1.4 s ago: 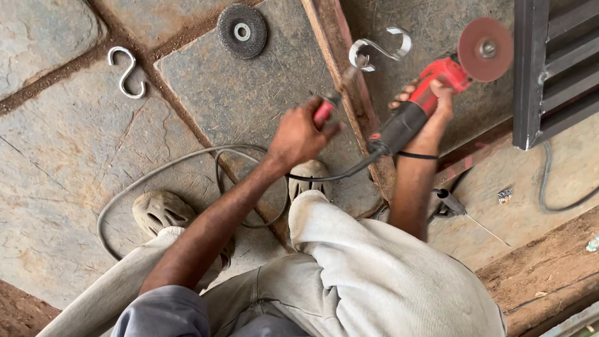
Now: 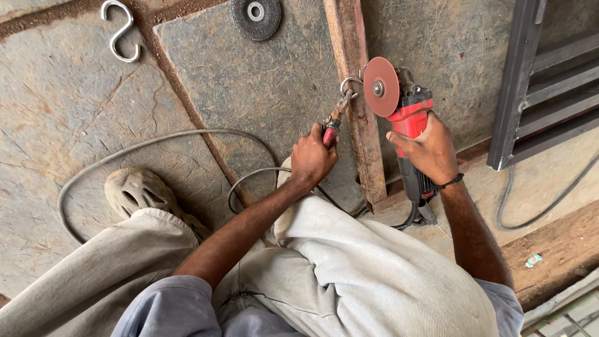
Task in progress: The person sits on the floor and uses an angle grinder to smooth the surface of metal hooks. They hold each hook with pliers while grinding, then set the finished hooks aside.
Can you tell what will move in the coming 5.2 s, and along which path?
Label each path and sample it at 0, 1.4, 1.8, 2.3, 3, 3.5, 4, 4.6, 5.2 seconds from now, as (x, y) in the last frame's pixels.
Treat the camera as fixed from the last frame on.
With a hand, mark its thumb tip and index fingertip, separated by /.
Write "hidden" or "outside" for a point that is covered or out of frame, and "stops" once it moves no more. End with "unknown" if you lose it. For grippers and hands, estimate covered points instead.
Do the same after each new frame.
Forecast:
red and black angle grinder: (409, 124) (407, 123) (408, 124) (412, 131) (406, 136) (405, 128) stops
left hand: (335, 138)/(321, 136) (335, 137)/(325, 137) (335, 138)/(324, 137) (327, 147)/(318, 140) (329, 143)/(318, 142) (339, 144)/(325, 143) stops
right hand: (390, 135)/(408, 120) (388, 136)/(404, 121) (389, 136)/(404, 125) (391, 140)/(404, 125) (387, 147)/(403, 132) (386, 140)/(403, 125) stops

